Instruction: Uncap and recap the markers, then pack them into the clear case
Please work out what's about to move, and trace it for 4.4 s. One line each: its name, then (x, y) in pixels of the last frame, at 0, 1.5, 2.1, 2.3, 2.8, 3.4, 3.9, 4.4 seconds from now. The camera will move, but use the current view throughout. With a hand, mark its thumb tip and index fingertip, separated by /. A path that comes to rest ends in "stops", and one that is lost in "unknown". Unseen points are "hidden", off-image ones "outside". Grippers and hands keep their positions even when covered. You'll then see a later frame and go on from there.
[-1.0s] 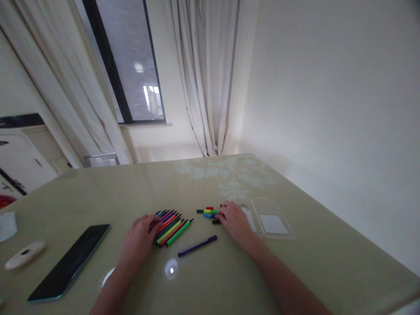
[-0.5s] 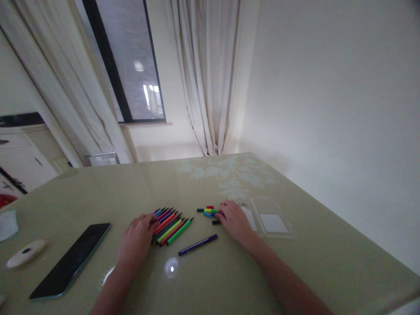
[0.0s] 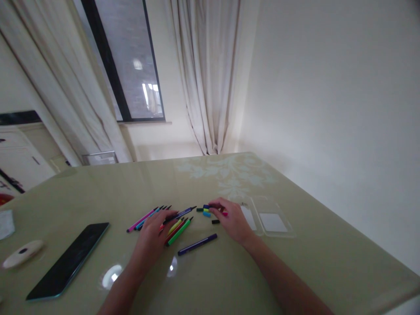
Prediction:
dark blue marker: (180, 215) (200, 243) (202, 250) stops
light blue marker: (147, 220) (147, 220) (147, 220) (147, 220) (145, 218) (173, 215) (181, 219) (188, 220)
left hand: (175, 219)/(177, 214) (199, 248)/(202, 245) (141, 219)/(146, 218) (139, 219)/(142, 220) (141, 220)/(141, 224) (174, 217)/(179, 212) (182, 221)/(188, 218) (188, 224)/(192, 219)
right hand: (210, 209)/(208, 207) (206, 219)/(206, 221) (206, 218)/(206, 219) (207, 219)/(206, 219) (208, 219)/(206, 219) (207, 213)/(206, 210) (205, 214)/(203, 211) (204, 216)/(203, 215)

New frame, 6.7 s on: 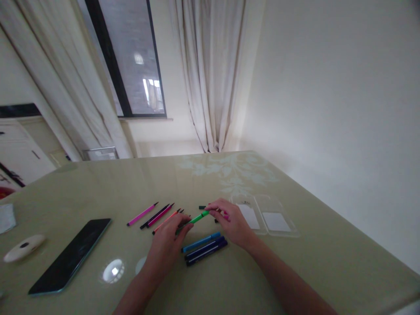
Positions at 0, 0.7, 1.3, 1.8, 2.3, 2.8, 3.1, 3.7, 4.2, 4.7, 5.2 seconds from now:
bright green marker: (195, 220) (201, 225) (200, 242) stops
dark green marker: (167, 229) (167, 229) (175, 220) (173, 222) (189, 220) (195, 223) (197, 222) (194, 241) stops
yellow marker: (176, 226) (176, 226) (176, 226) (176, 226) (176, 226) (176, 226) (176, 226) (176, 226) (179, 223) (196, 219) (199, 222)
yellow marker cap: (211, 208) (211, 208) (211, 208) (211, 208) (211, 208) (211, 211) (211, 212) (211, 214) (211, 210) (207, 212) (205, 218)
left hand: (192, 223)/(191, 223) (195, 231)/(196, 233) (174, 221)/(176, 222) (168, 224)/(168, 227) (188, 221)/(190, 221) (190, 223)/(194, 224) (192, 222)/(194, 226) (173, 220)/(175, 224) (171, 223)/(173, 226) (188, 222)/(189, 223) (192, 225)/(194, 227)
right hand: (210, 210)/(205, 210) (209, 212)/(204, 213) (206, 213)/(201, 213) (205, 215)/(203, 215) (209, 210)/(206, 209) (205, 218)/(203, 219) (204, 219)/(203, 219) (212, 213)/(209, 212) (211, 211)/(210, 209) (207, 211)/(204, 212) (204, 214)/(202, 216)

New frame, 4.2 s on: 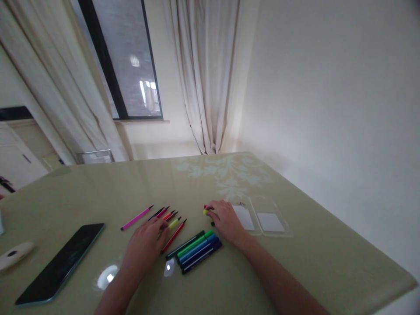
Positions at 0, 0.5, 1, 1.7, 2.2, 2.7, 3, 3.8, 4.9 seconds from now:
yellow marker: (172, 226) (187, 221) (191, 224) (187, 238) stops
red marker: (173, 236) hidden hidden (178, 229) (183, 223) (189, 228) (192, 223) (193, 224) (187, 234)
yellow marker cap: (206, 212) (201, 213) (200, 220) hidden hidden hidden hidden hidden hidden
black marker cap: (213, 224) (213, 224) (213, 224) (213, 224) hidden hidden hidden hidden (210, 209)
left hand: (166, 226)/(169, 229) (183, 224)/(184, 226) (187, 227)/(189, 229) (175, 232)/(176, 234) (182, 225)/(183, 226) (190, 228)/(193, 228) (189, 226)/(191, 226) (189, 228)/(191, 230) (144, 218)/(148, 216)
right hand: (206, 213)/(205, 211) (201, 213)/(199, 214) (199, 216)/(197, 218) (210, 211)/(209, 211) (201, 212)/(199, 213) (198, 220)/(195, 222) (200, 219)/(198, 212) (205, 221)/(203, 217) (210, 212)/(207, 210)

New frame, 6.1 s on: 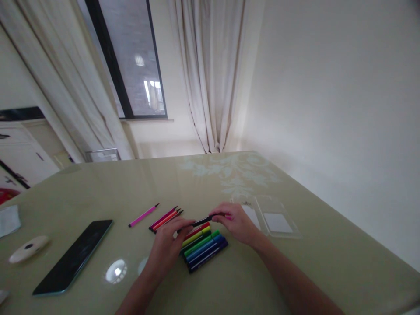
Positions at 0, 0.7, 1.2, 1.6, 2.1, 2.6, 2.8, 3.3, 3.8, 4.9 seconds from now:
black marker: (198, 223) (191, 231) stops
pink marker: (144, 215) (144, 215) (149, 210) (195, 216) (203, 219) (190, 214) (186, 223) (188, 228) stops
magenta marker: (163, 217) (163, 217) (163, 217) (163, 217) (163, 217) (163, 217) (163, 217) (163, 217) (164, 218) (193, 221)
pink marker cap: hidden (228, 214) (220, 208) (219, 208) (216, 213) hidden hidden hidden hidden hidden
magenta marker cap: hidden hidden hidden hidden hidden (228, 213) (228, 213) (223, 209) (218, 207) (214, 212)
left hand: (191, 225)/(196, 222) (182, 224)/(185, 226) (143, 212)/(144, 213) (186, 219)/(188, 216) (191, 223)/(194, 221) (182, 218)/(183, 218) (175, 222)/(177, 223) (157, 216)/(160, 215) (151, 218)/(156, 220) (186, 222)/(188, 221)
right hand: (212, 217)/(208, 218) (227, 218)/(226, 219) (218, 210)/(216, 212) (215, 209)/(215, 205) (213, 215)/(213, 213) (224, 199)/(221, 197) (228, 205)/(228, 207) (222, 211)/(220, 213) (216, 209)/(215, 207) (211, 214)/(210, 211)

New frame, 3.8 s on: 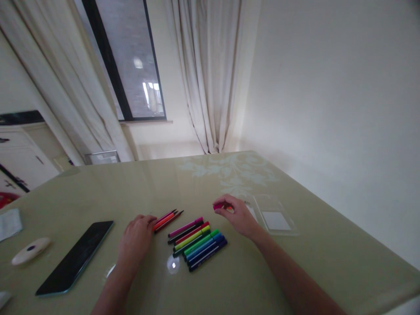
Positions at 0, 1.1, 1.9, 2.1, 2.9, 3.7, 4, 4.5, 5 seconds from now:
magenta marker: (164, 217) (192, 219) (198, 219) (199, 219) (195, 217) stops
orange marker: (166, 220) (166, 220) (166, 220) (166, 220) (171, 217) (188, 219) (193, 220) (198, 222) (191, 225)
magenta marker cap: (217, 207) (213, 211) (212, 214) hidden hidden hidden hidden hidden hidden
orange marker cap: hidden hidden hidden hidden (227, 206) (213, 211) (210, 214) hidden hidden
left hand: (152, 219)/(156, 221) (186, 221)/(188, 221) (191, 224)/(195, 223) (191, 225)/(196, 223) (173, 220)/(175, 221) (183, 218)/(187, 217) (189, 221)/(194, 222) (192, 225)/(199, 221) (184, 223)/(186, 225)
right hand: (215, 209)/(214, 206) (210, 213)/(210, 211) (209, 216)/(208, 214) (211, 216)/(209, 216) (227, 206)/(226, 207) (210, 212)/(209, 211) (206, 217)/(206, 216) (203, 223)/(202, 221) (227, 199)/(224, 199)

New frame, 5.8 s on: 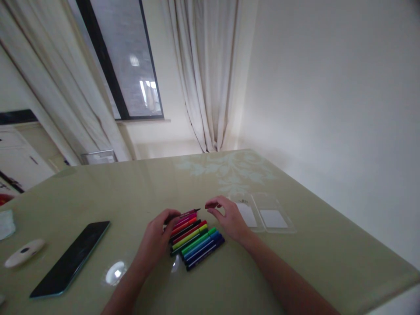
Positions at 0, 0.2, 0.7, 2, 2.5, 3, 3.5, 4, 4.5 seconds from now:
clear plastic marker case: (261, 213) (261, 213) (261, 213) (261, 213) (261, 215) (259, 213) (237, 226) (231, 232) (231, 235)
dark purple marker: (205, 255) (205, 255) (205, 255) (205, 255) (219, 246) hidden hidden hidden (183, 241)
dark blue marker: (203, 250) (203, 250) (203, 250) (203, 250) (217, 240) hidden hidden hidden hidden
light blue marker: (201, 246) (201, 246) (201, 246) (201, 246) (216, 236) hidden hidden hidden hidden
bright green marker: (199, 242) (199, 242) (199, 242) (199, 242) (215, 232) hidden hidden hidden hidden
dark green marker: (190, 242) (190, 242) (190, 242) (190, 242) (177, 262) (168, 253) (143, 249) stops
yellow marker: (189, 237) (189, 237) (189, 237) (189, 237) (177, 259) (169, 248) (143, 243) stops
pink marker: hidden hidden hidden hidden (179, 228) (169, 226) (144, 227) stops
magenta marker: (192, 217) (192, 217) (192, 217) (193, 213) (181, 223) (173, 219) (146, 220) (149, 217) (149, 217)
orange marker: (185, 224) (185, 224) (185, 224) (185, 224) (178, 244) (168, 236) (142, 234) stops
brown marker cap: (211, 206) (210, 207) (206, 215) hidden hidden hidden hidden hidden hidden
left hand: (178, 217)/(180, 218) (180, 218)/(183, 219) (187, 223)/(193, 220) (191, 223)/(191, 210) (227, 240)/(210, 210) (218, 225)/(203, 206) (193, 218)/(179, 203) (186, 229)/(186, 228) (186, 208)/(188, 203)
right hand: (208, 209)/(206, 207) (207, 209)/(205, 208) (204, 216)/(200, 214) (222, 198)/(215, 195) (237, 193)/(233, 188) (245, 194)/(246, 196) (226, 204)/(225, 203) (224, 206)/(225, 206) (203, 205)/(201, 208)

